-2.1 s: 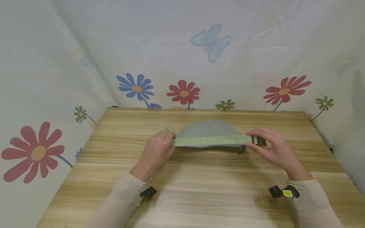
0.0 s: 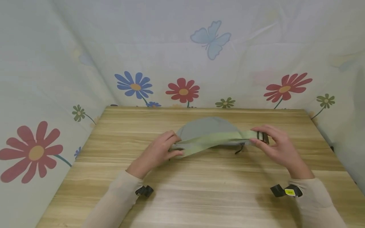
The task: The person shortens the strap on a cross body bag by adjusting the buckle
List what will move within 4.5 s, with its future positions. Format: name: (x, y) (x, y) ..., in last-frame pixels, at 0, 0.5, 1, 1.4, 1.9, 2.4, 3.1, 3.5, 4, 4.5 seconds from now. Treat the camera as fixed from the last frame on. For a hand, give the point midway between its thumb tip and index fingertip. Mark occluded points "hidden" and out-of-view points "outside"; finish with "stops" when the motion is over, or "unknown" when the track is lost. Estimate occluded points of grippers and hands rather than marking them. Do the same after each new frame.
left hand: (179, 147) (166, 145) (151, 144) (149, 132) (151, 147) (162, 152) (225, 141) (218, 140) (198, 134) (179, 124)
right hand: (246, 136) (254, 133) (259, 132) (258, 132) (261, 132) (256, 135) (235, 139) (238, 136) (247, 131) (251, 119)

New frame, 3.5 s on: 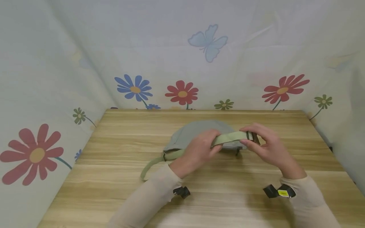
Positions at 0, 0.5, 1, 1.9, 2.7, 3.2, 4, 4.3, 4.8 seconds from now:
gray cross body bag with green strap: (201, 132) (211, 131) (211, 130) (207, 130) (212, 134) (213, 136) (208, 132) stops
left hand: (217, 140) (197, 135) (178, 125) (161, 123) (156, 126) (151, 130) (154, 135) (157, 135) (158, 139)
right hand: (236, 137) (245, 131) (248, 120) (267, 117) (271, 120) (268, 122) (269, 127) (265, 129) (261, 135)

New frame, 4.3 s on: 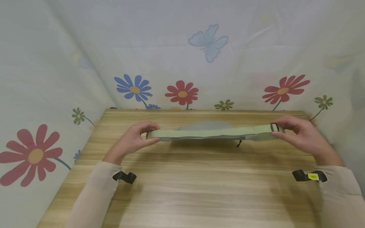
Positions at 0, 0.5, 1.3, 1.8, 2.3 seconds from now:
left hand: (156, 135) (157, 140) (160, 150) (162, 153) (162, 153)
right hand: (265, 129) (261, 136) (252, 151) (251, 155) (251, 154)

